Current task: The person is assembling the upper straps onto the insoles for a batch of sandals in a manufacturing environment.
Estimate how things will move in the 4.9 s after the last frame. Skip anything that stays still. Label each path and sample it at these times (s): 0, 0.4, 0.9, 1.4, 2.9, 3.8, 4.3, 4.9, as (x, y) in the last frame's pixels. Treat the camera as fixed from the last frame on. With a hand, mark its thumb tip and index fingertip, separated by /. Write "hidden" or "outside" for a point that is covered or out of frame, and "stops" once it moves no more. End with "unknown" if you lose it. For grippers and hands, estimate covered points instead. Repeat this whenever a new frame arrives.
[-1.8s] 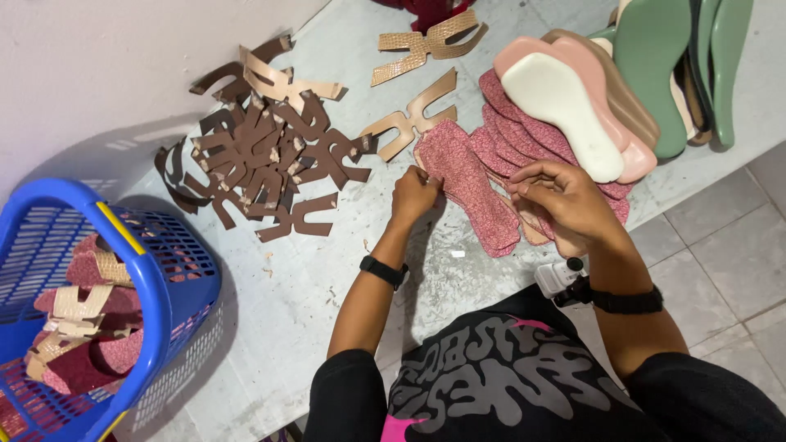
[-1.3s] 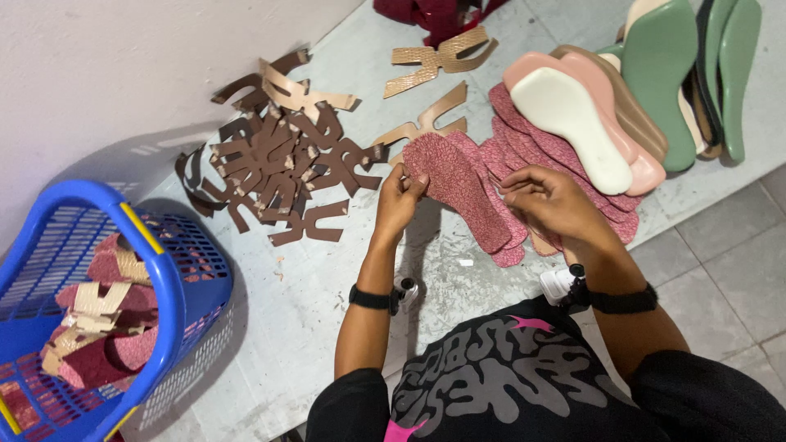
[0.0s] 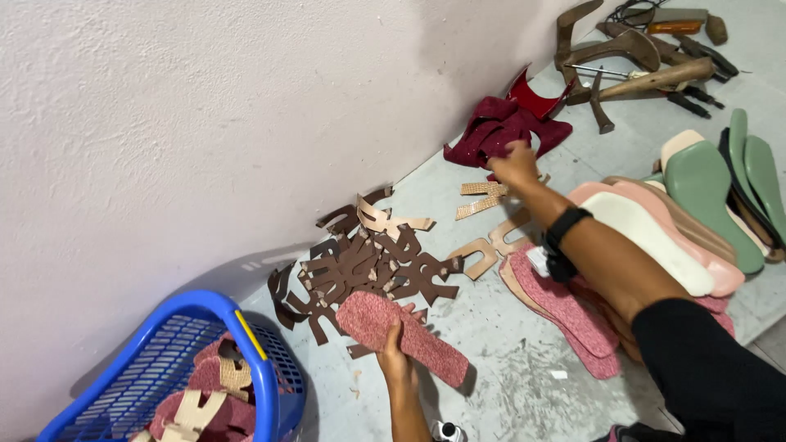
pink speckled insole: (405, 336) (404, 313) (428, 317) (500, 374) outside outside outside outside
burgundy fabric upper strap: (513, 138) (508, 138) (479, 176) (491, 313) outside outside outside outside
left hand: (396, 319)/(397, 305) (396, 309)/(395, 300) (418, 296)/(428, 286) (443, 333)/(461, 303) outside outside outside/(393, 433) outside/(391, 435)
right hand: (488, 164)/(500, 148) (507, 151)/(513, 147) (487, 170)/(485, 151) (504, 287)/(494, 279) outside/(419, 415) outside outside/(359, 419) (368, 440)/(380, 395)

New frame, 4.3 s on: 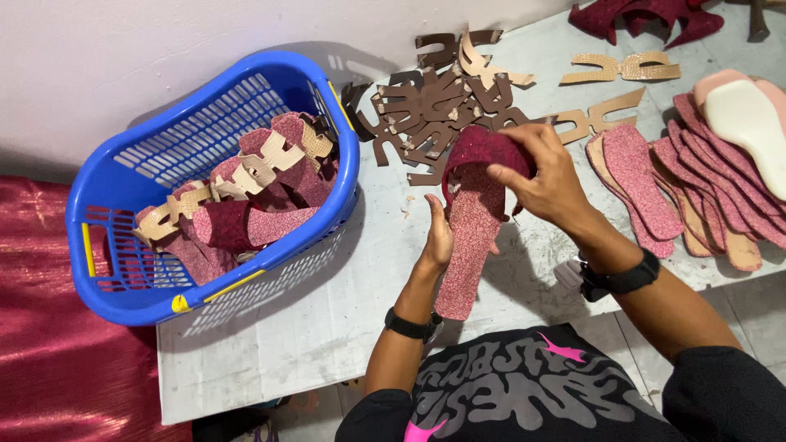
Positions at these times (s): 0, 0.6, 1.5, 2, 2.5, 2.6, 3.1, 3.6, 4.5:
pink speckled insole: (470, 236) (473, 229) (467, 229) (472, 231) (481, 229) (486, 223) (492, 239) (486, 238) (472, 239)
burgundy fabric upper strap: (486, 149) (506, 133) (477, 179) (478, 186) (483, 190) (491, 185) (491, 200) (487, 199) (488, 212)
left hand: (425, 196)/(490, 193) (435, 187)/(493, 188) (439, 199)/(493, 215) (454, 193)/(488, 202) (471, 205)/(481, 222) (474, 226)/(464, 233) (481, 223)/(461, 177) (477, 216)/(477, 192) (460, 221)/(468, 204)
right hand: (488, 175)/(502, 134) (506, 150)/(530, 115) (482, 203)/(491, 145) (485, 218)/(497, 151) (502, 185)/(499, 164) (510, 179)/(508, 160) (505, 191)/(497, 174) (497, 190)/(492, 172) (494, 175)/(483, 171)

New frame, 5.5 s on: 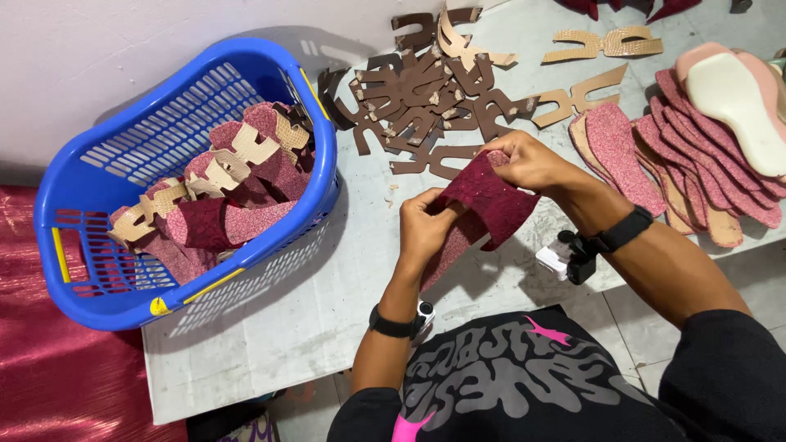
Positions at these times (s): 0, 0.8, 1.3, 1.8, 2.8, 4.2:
pink speckled insole: (464, 230) (466, 227) (467, 230) (460, 213) (497, 223) (505, 213)
burgundy fabric upper strap: (486, 198) (488, 194) (477, 196) (450, 173) (476, 182) (485, 172)
left hand: (463, 204)/(460, 198) (461, 205)/(462, 202) (456, 210)/(457, 192) (438, 196)/(432, 183) (471, 208)/(462, 193) (481, 203)/(473, 193)
right hand: (482, 175)/(475, 175) (492, 158)/(488, 160) (495, 157)/(487, 167) (477, 214)/(507, 150) (521, 194)/(524, 188) (520, 180)/(508, 168)

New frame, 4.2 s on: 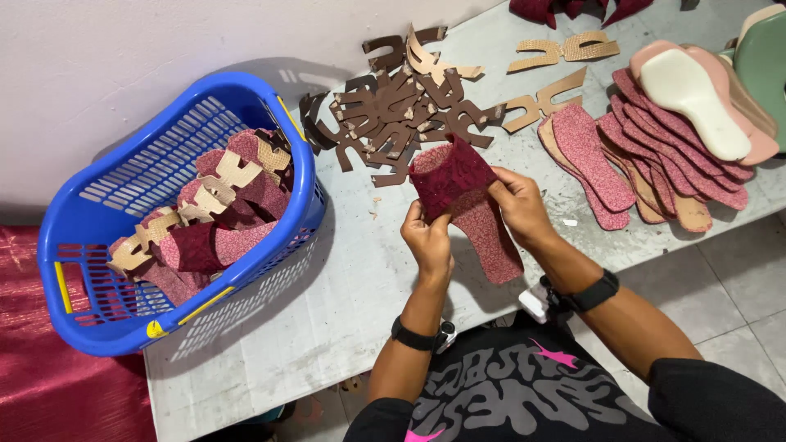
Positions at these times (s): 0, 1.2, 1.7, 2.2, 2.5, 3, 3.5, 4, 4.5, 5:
pink speckled insole: (473, 215) (489, 218) (503, 251) (506, 254) (500, 255) (493, 257) (486, 254) (491, 247) (529, 239) (584, 232)
burgundy fabric upper strap: (451, 178) (465, 184) (468, 242) (466, 248) (461, 250) (453, 250) (445, 248) (447, 242) (481, 235) (532, 227)
left hand: (450, 207)/(441, 199) (447, 233)/(439, 190) (452, 229)/(472, 216) (452, 241)/(468, 228) (449, 242)/(463, 234) (441, 241)/(456, 233) (438, 240)/(447, 234) (440, 233)/(450, 229) (472, 226)/(482, 218) (518, 216)/(527, 213)
right hand: (483, 183)/(472, 172) (496, 194)/(486, 190) (495, 231)/(484, 232) (493, 236)/(481, 236) (477, 238)/(473, 228) (464, 236)/(459, 232) (464, 236)/(461, 231) (481, 228)/(478, 228) (519, 219)/(519, 223) (580, 216)/(584, 217)

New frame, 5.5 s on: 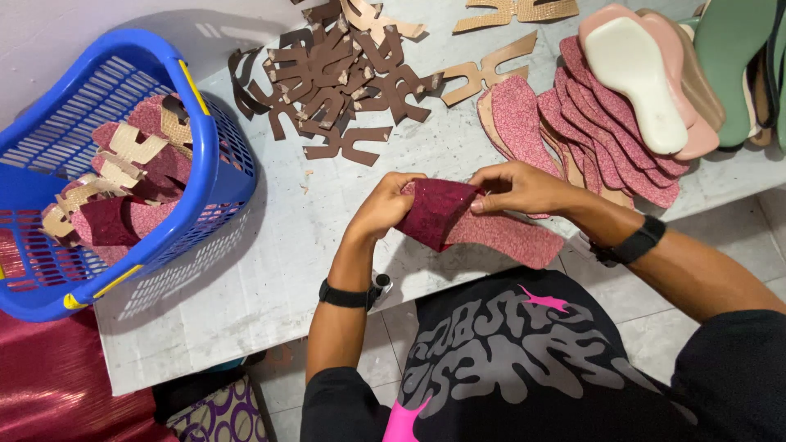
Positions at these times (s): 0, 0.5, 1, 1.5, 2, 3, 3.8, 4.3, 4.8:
pink speckled insole: (484, 226) (495, 225) (491, 220) (492, 213) (490, 210) (496, 207) (484, 194) stops
burgundy fabric upper strap: (436, 211) (457, 208) (451, 202) (452, 197) (451, 195) (453, 192) (435, 180) (434, 182) (449, 181)
left hand: (426, 195)/(435, 197) (446, 192)/(457, 193) (438, 188)/(455, 180) (437, 180)/(452, 180) (439, 177)/(450, 179) (436, 175)/(448, 179) (420, 158)/(430, 166) (419, 161)/(426, 170) (434, 163)/(441, 168)
right hand: (474, 210)/(469, 204) (475, 198)/(486, 201) (472, 192)/(476, 197) (465, 185)/(466, 184) (466, 179)/(463, 180) (479, 184)/(474, 182) (474, 175)/(475, 179) (473, 175)/(485, 179) (473, 175)/(471, 172)

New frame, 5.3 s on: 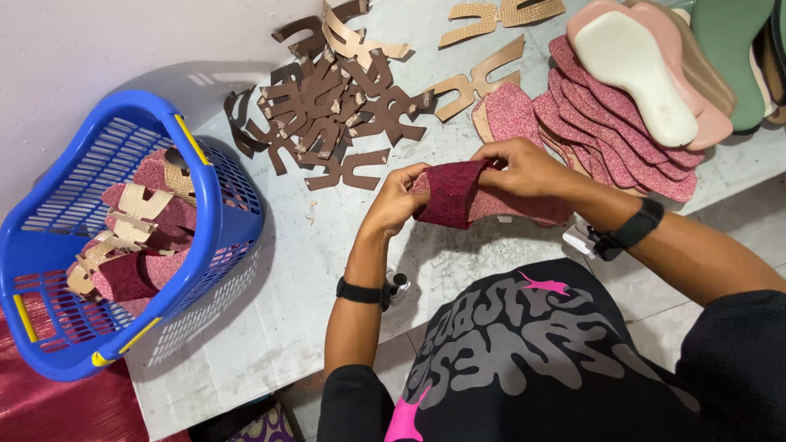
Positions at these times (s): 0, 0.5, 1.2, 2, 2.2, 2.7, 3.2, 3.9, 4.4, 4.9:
pink speckled insole: (494, 199) (505, 129) (525, 126) (522, 130) (517, 132) (507, 126) (502, 125) (510, 132) (510, 132) (516, 141)
burgundy fabric upper strap: (451, 193) (434, 161) (459, 156) (456, 164) (455, 166) (448, 166) (441, 168) (449, 174) (455, 172) (456, 183)
left hand: (433, 199)/(444, 178) (423, 179)/(424, 152) (444, 183)/(451, 172) (445, 196)/(448, 188) (443, 198)/(448, 191) (441, 203)/(444, 194) (435, 204)/(437, 203) (446, 208)/(451, 195) (455, 207)/(461, 191) (455, 213)/(461, 193)
right hand: (476, 183)/(472, 174) (490, 176)/(484, 185) (488, 177)/(482, 159) (490, 185)/(481, 174) (485, 183)/(478, 176) (490, 176)/(486, 170) (484, 178)/(486, 176) (479, 188)/(470, 182) (487, 183)/(469, 176) (484, 200)/(468, 187)

